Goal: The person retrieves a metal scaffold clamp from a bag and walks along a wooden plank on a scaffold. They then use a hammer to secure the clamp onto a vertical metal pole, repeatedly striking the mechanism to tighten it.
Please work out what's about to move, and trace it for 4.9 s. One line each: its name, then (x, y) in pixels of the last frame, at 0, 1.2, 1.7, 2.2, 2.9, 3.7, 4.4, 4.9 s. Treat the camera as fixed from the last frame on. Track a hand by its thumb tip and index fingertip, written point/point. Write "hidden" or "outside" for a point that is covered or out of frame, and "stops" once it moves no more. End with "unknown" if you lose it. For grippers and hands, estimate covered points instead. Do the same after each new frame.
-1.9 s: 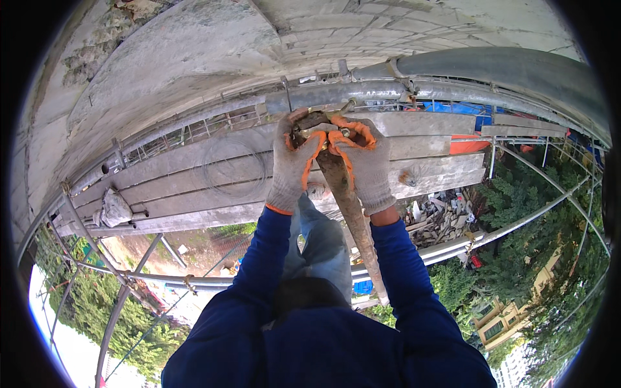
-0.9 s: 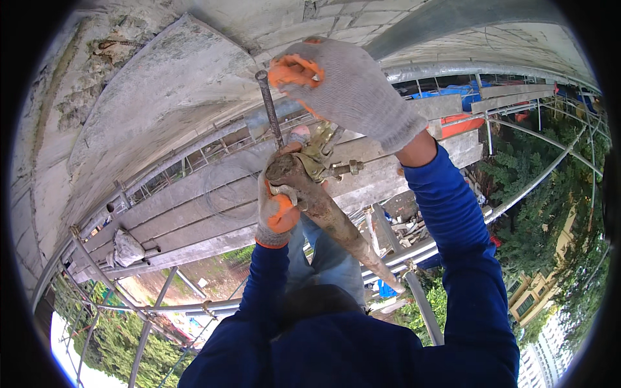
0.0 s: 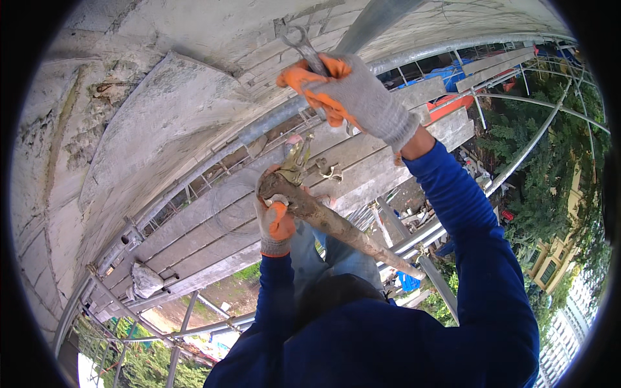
steel combination wrench: (314, 64) hidden (371, 113) (430, 134) (471, 336) (462, 358) (485, 362) (486, 359)
rusty steel pipe: (330, 223) (350, 172) (365, 112) (422, 196) (464, 333) stops
gold scaffold clamp: (294, 165) (290, 171) (321, 201) (367, 211) (456, 329) (455, 365) (471, 374) (496, 353)
left hand: (279, 200)/(279, 168) (287, 185)/(286, 176) (318, 219)/(318, 212) (368, 221)/(361, 209) (466, 328)/(461, 318) (453, 367)/(452, 355) (479, 367)/(472, 361) (488, 363)/(492, 354)
right hand: (303, 92)/(301, 91) (365, 191)/(367, 172) (370, 131)/(378, 123) (417, 156)/(424, 149) (467, 344)/(465, 336) (451, 364)/(453, 358) (482, 370)/(483, 360) (474, 375)/(478, 361)

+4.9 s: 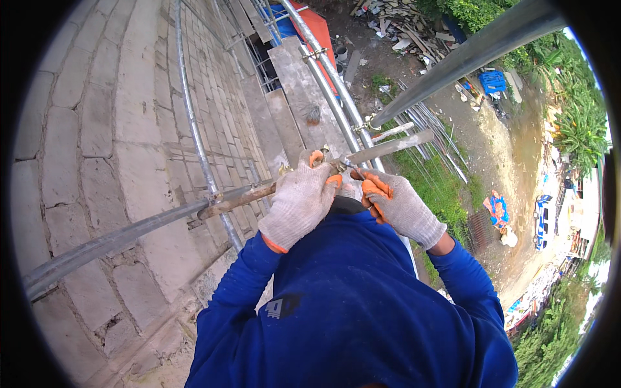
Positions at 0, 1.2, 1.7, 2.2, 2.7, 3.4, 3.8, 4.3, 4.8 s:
steel combination wrench: (353, 166) (318, 165) (364, 157) (344, 120) (309, 61) (376, 128) (381, 135) (413, 114) (355, 142)
gold scaffold clamp: (325, 165) (255, 166) (315, 225) (303, 168) (341, 186) (359, 186) (377, 199) (355, 200) (336, 208)
left hand: (331, 182)/(323, 175) (301, 182)/(291, 177) (351, 207)/(343, 199) (322, 136)/(323, 143) (366, 171)/(353, 172) (380, 152)/(374, 165) (397, 163)/(386, 177) (365, 164)/(366, 175) (348, 188)/(346, 182)
right hand: (368, 191)/(358, 176) (341, 203)/(325, 166) (341, 129)/(322, 118) (382, 143)/(383, 135) (354, 103)/(338, 92) (399, 142)/(393, 133) (400, 146)/(394, 137) (412, 137)/(408, 146) (366, 178)/(363, 180)

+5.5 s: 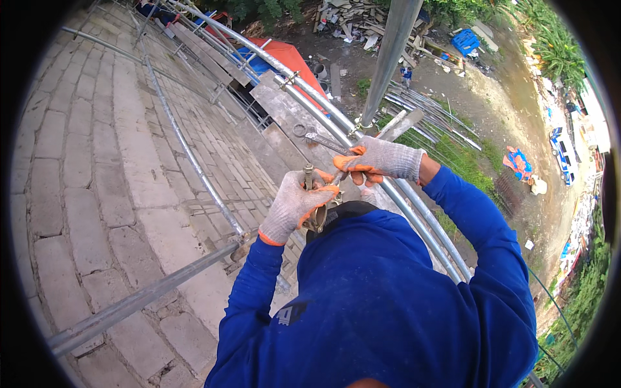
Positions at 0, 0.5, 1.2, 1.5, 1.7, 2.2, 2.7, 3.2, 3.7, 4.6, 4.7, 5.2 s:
steel combination wrench: (327, 144) (421, 146) (375, 170) (375, 166) (377, 177) (334, 143) (312, 178) (265, 245) (296, 337) (268, 308) (257, 297) (247, 296)
gold scaffold clamp: (319, 209) (300, 219) (327, 161) (324, 156) (324, 195) (300, 189) (306, 238) (305, 283) (356, 318) (292, 323) (283, 317) (263, 315)
left hand: (335, 194)/(331, 184) (302, 197)/(309, 192) (344, 175)/(339, 164) (340, 176)/(335, 166) (345, 190)/(345, 180) (302, 183)/(308, 166) (302, 219)/(312, 219) (289, 275)/(290, 267) (339, 321)/(332, 315) (303, 321)/(290, 324) (296, 319)/(284, 320) (269, 329)/(260, 320)
right hand: (346, 171)/(349, 174) (403, 166)/(395, 176) (400, 201)/(398, 189) (401, 195)/(402, 196) (383, 180)/(379, 178) (363, 148)/(360, 143) (294, 145)/(295, 136) (278, 250)/(280, 239) (321, 330)/(318, 327) (284, 314)/(287, 312) (276, 306)/(280, 305) (261, 305)/(262, 303)

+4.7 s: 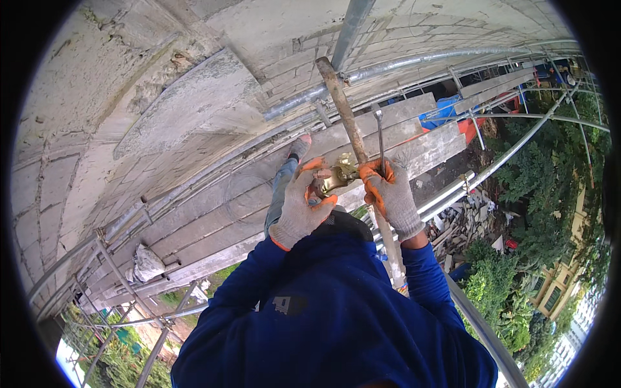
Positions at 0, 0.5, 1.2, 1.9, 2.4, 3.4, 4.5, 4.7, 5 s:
steel combination wrench: (381, 147) (385, 130) (382, 127) (380, 125) (379, 118) (296, 59) (291, 61) stops
rusty steel pipe: (363, 161) (363, 161) (363, 161) (363, 161) (363, 161) (329, 145) (323, 122) (322, 123) (323, 130)
gold scaffold clamp: (336, 176) (339, 139) (345, 145) (348, 120) (357, 105) (282, 67) (286, 65) (286, 71) (288, 77)
left hand: (334, 200)/(327, 173) (301, 137)/(318, 122) (327, 135)/(330, 125) (329, 100)/(336, 102) (323, 100)/(330, 100) (321, 115)/(316, 112) (303, 87)/(279, 76) (303, 84)/(285, 77) (293, 76)/(288, 82)
right hand: (364, 175)/(361, 178) (372, 154)/(364, 146) (364, 177)/(361, 165) (370, 141)/(374, 142) (370, 129)/(366, 142) (306, 71)/(314, 69) (297, 66)/(306, 66) (294, 69)/(302, 69) (295, 70)/(300, 71)

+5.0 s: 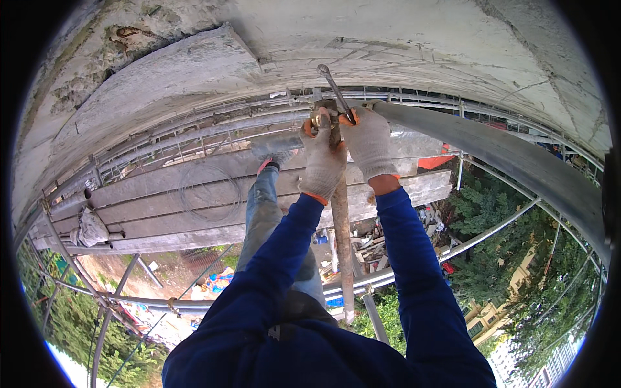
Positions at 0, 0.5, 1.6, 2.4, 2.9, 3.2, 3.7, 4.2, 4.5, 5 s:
steel combination wrench: (339, 96) (355, 90) (366, 91) (380, 89) (373, 91) (397, 120) (378, 136) (369, 137) (380, 141) (387, 133)
rusty steel pipe: (340, 209) (351, 206) (354, 181) (358, 173) (345, 168) (339, 174) (338, 174) (344, 176) (351, 169) (355, 161)
gold scaffold clamp: (325, 118) (334, 116) (341, 112) (344, 107) (336, 114) (334, 120) (335, 119) (339, 120) (342, 116) (343, 115)
left hand: (335, 121)/(320, 120) (342, 121)/(321, 115) (343, 113)/(337, 103) (349, 115)/(337, 97) (341, 120)/(352, 104) (344, 122)/(353, 109) (343, 118)/(352, 105) (344, 123)/(357, 108) (341, 116)/(360, 100) (332, 109)/(349, 93)
right hand: (344, 117)/(351, 120) (348, 115)/(350, 114) (354, 116)/(359, 109) (360, 113)/(365, 106) (358, 114)/(360, 106) (375, 140)/(376, 129) (372, 161)/(370, 150) (366, 164)/(373, 153) (378, 164)/(383, 149) (378, 156)/(378, 138)

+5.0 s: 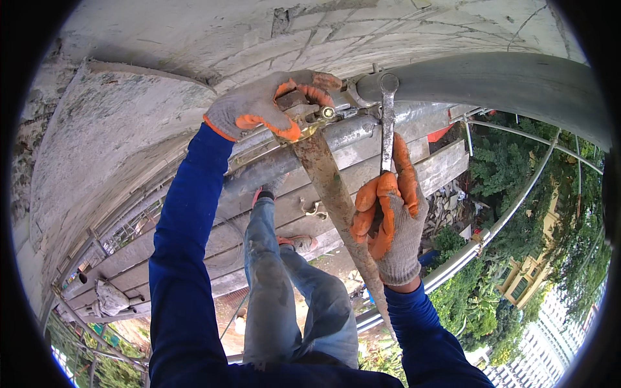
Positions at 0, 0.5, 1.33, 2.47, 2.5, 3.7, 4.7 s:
steel combination wrench: (387, 134) (381, 197) (389, 190) (365, 123) (360, 120) (358, 132) (357, 134)
rusty steel pipe: (340, 209) (358, 219) (367, 220) (357, 223) (355, 223) (335, 223) (333, 221)
gold scaffold clamp: (306, 122) (309, 128) (302, 124) (299, 130) (297, 132) (289, 137) (288, 137)
left hand: (281, 121)/(307, 86) (333, 127)/(334, 95) (339, 110)/(331, 100) (323, 126)/(331, 99) (324, 126)/(332, 100) (311, 129)/(303, 94) (313, 132)/(322, 109)
right hand: (381, 187)/(373, 145) (373, 230)/(382, 217) (364, 238)/(373, 218) (364, 183)/(371, 163) (361, 175)/(368, 154) (378, 171)/(360, 155) (380, 155)/(372, 162)

